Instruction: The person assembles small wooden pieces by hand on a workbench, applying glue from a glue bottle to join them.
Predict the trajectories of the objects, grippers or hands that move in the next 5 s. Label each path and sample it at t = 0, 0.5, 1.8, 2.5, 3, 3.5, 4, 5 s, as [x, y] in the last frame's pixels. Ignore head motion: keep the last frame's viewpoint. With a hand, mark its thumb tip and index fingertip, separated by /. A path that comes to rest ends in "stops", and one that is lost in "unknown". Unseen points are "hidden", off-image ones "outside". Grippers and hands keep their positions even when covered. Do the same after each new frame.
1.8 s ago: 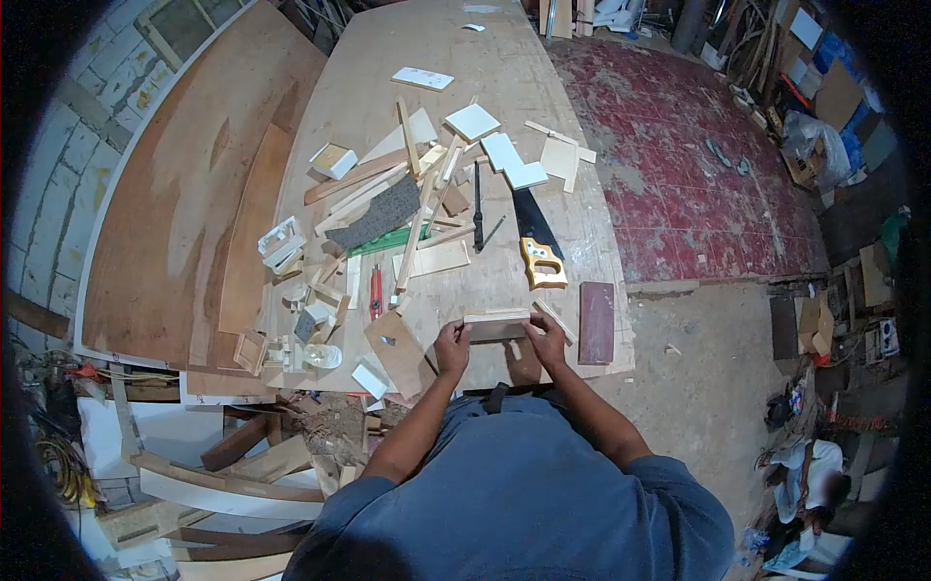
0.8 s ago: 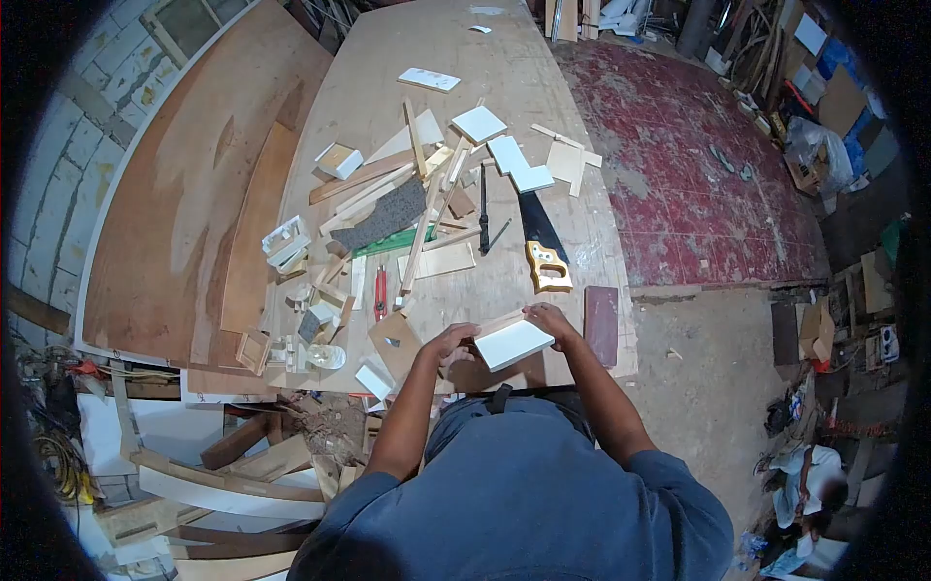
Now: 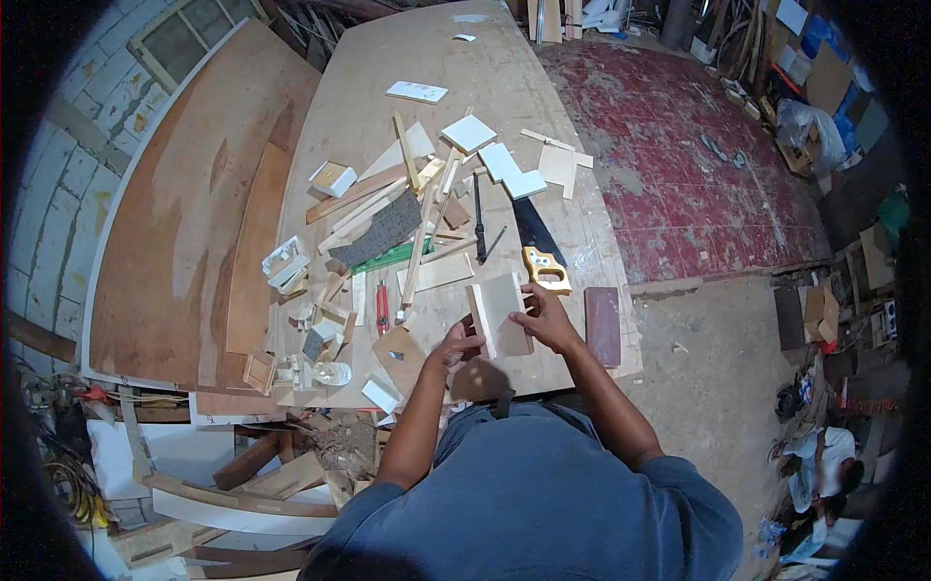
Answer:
small wooden assembly with white panel: [499, 315] [494, 320] [383, 443] [354, 431] [350, 393] [349, 358] [340, 362] [337, 367]
left hand: [485, 341]/[492, 317] [477, 335]/[479, 305] [367, 459]/[367, 449] [338, 453]/[334, 439] [340, 410]/[323, 399] [355, 395]/[337, 378] [354, 398]/[336, 380] [327, 385]/[315, 367]
right hand: [512, 315]/[517, 293] [511, 322]/[514, 297] [418, 360]/[420, 356] [393, 356]/[399, 349] [355, 375]/[344, 369] [348, 380]/[332, 374] [347, 386]/[333, 380] [386, 406]/[367, 402]

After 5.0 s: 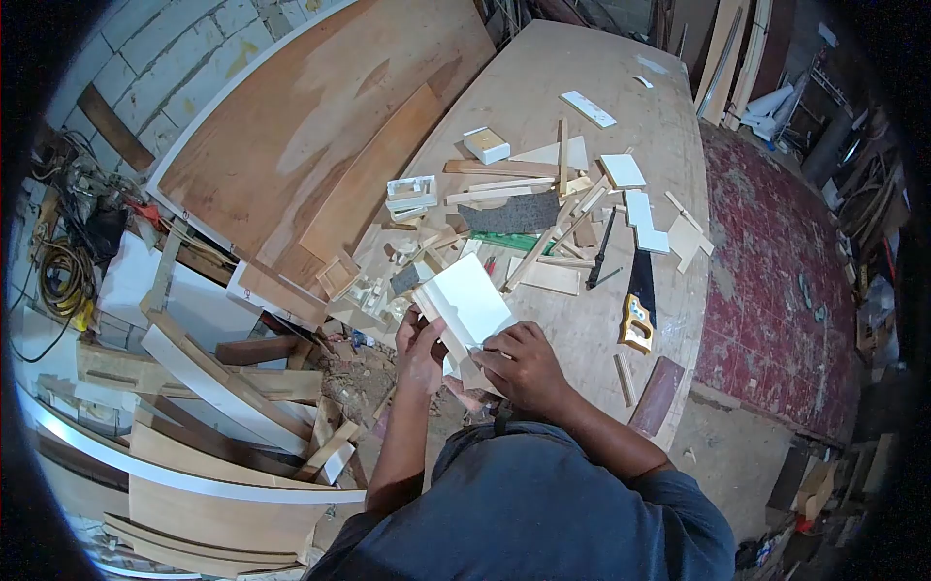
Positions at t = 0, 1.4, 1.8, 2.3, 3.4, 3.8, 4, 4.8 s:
small wooden assembly with white panel: [464, 309] [501, 307] [526, 311] [535, 306] [540, 290] [544, 289] [545, 290] [558, 327]
small metal blade: hidden [562, 356] [581, 352] [579, 339] [583, 321] [578, 323] [586, 321] [623, 347]
left hand: [442, 321]/[434, 299] [479, 315]/[483, 315] [506, 318]/[505, 313] [515, 314]/[516, 312] [521, 301]/[519, 296] [525, 299]/[525, 294] [532, 300]/[525, 292] [539, 324]/[530, 316]
right hand: [491, 368]/[479, 355] [560, 357]/[566, 351] [584, 351]/[587, 346] [590, 343]/[591, 338] [594, 324]/[594, 326] [591, 324]/[592, 325] [592, 325]/[593, 327] [629, 354]/[631, 355]

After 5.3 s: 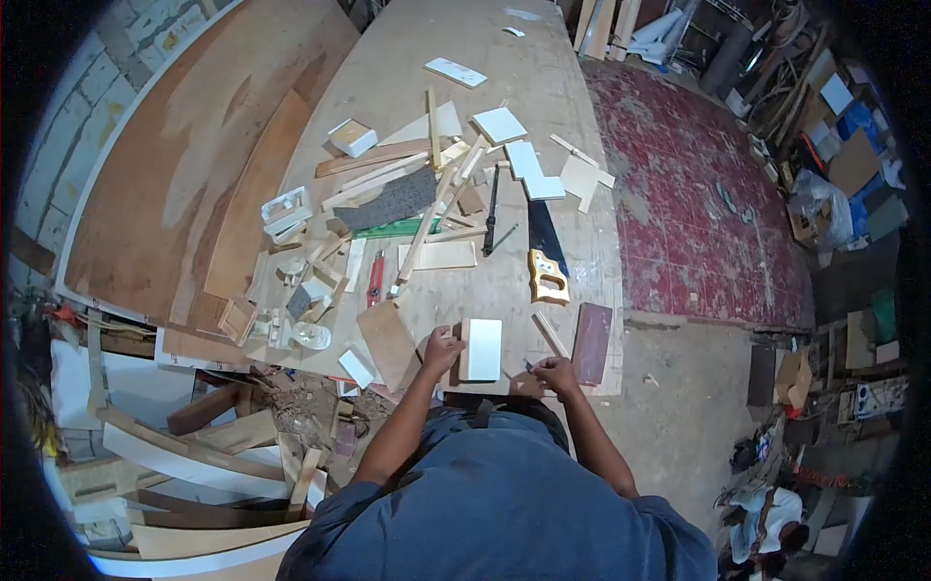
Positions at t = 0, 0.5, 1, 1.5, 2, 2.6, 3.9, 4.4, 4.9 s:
short pale wooden strip: [550, 334] [550, 334] [549, 332] [549, 329] [517, 352] [483, 342] [496, 347] stops
left hand: [465, 342]/[446, 328] [427, 344]/[428, 347] [422, 349]/[429, 361] [463, 393]/[463, 395] [445, 424]/[455, 427] [342, 504]/[344, 500] [343, 437]/[345, 434] [350, 430]/[351, 427] [345, 422]/[346, 418]
right hand: [534, 369]/[534, 372] [530, 356]/[535, 353] [557, 347]/[562, 349] [559, 342]/[565, 336] [521, 362]/[515, 360] [484, 362]/[490, 351] [488, 356]/[504, 357] stops

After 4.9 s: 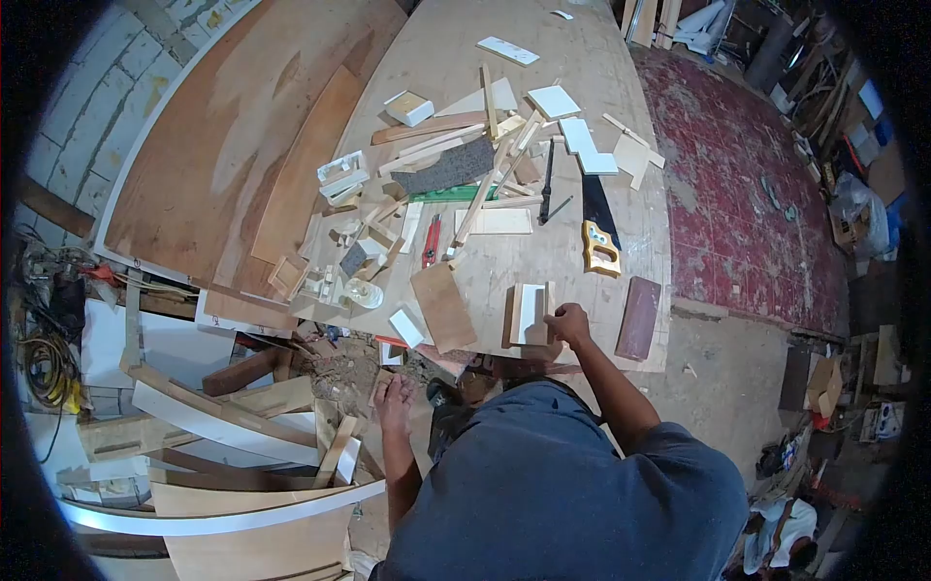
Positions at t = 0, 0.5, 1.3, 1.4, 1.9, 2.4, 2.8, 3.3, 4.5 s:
short pale wooden strip: [550, 308] [415, 323] [320, 422] [318, 423] [315, 414] [325, 389] [369, 353] [426, 332] [413, 344]
thin glue brush: hidden hidden hidden hidden [353, 295] [350, 290] [414, 315] [448, 286] [432, 309]
left hand: [393, 378]/[394, 375] [424, 336]/[430, 334] [316, 432]/[321, 416] [314, 432]/[318, 416] [310, 422]/[312, 404] [322, 402]/[325, 386] [358, 358]/[367, 346] [414, 334]/[421, 320] [399, 343]/[411, 324]
right hand: [544, 318]/[557, 319] [432, 344]/[443, 327] [348, 291]/[348, 285] [348, 294]/[348, 287] [352, 289]/[355, 280] [360, 259]/[361, 259] [428, 276]/[425, 274] [490, 275]/[494, 269] [471, 310]/[463, 302]

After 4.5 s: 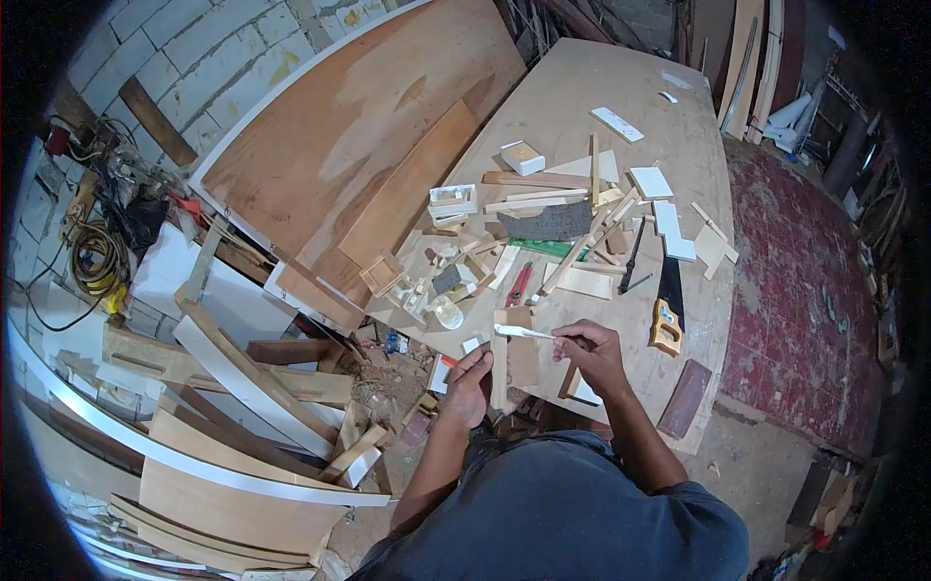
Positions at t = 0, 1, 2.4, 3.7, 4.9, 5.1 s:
thin glue brush: [528, 333] [523, 372] [525, 349] [540, 356] [527, 375] [527, 382]
left hand: [489, 355]/[503, 343] [486, 360]/[498, 347] [493, 350]/[500, 339] [471, 336]/[482, 325] [480, 342]/[493, 332] [482, 346]/[494, 334]
right hand: [561, 342]/[556, 334] [554, 367]/[547, 370] [558, 351]/[552, 348] [573, 360]/[570, 352] [564, 375]/[557, 367] [561, 381]/[554, 375]

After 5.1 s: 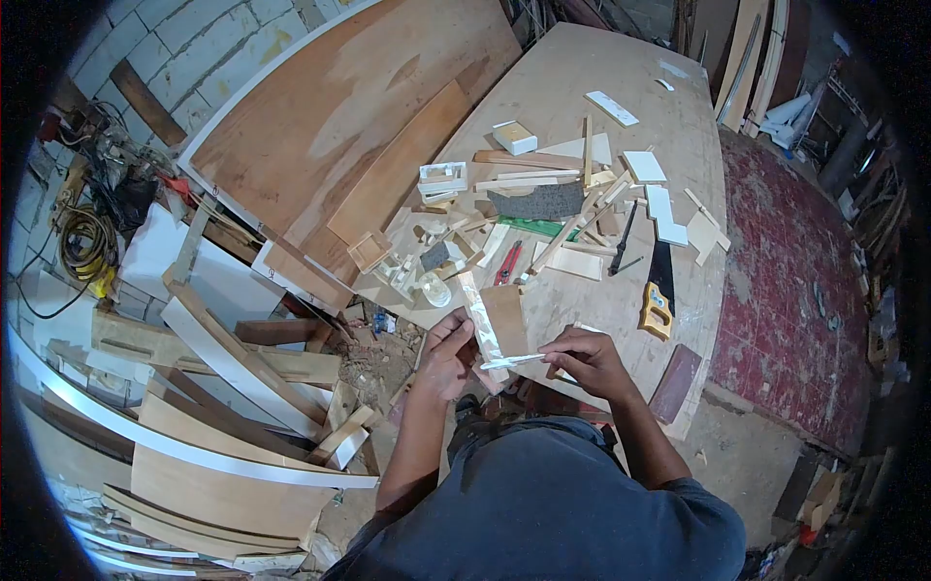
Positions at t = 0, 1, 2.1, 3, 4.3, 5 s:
short pale wooden strip: [483, 327] [493, 331] [487, 339] [493, 341] [465, 323] [449, 332]
thin glue brush: [515, 359] [535, 320] [530, 291] [517, 302] [498, 348] [501, 345]
left hand: [469, 320]/[482, 308] [479, 326]/[489, 314] [475, 333]/[484, 320] [484, 330]/[495, 319] [448, 317]/[458, 313] [430, 325]/[441, 315]
right hand: [550, 358]/[542, 352] [574, 329]/[563, 331] [561, 301]/[557, 294] [557, 307]/[547, 309] [536, 349]/[531, 343] [539, 344]/[535, 336]

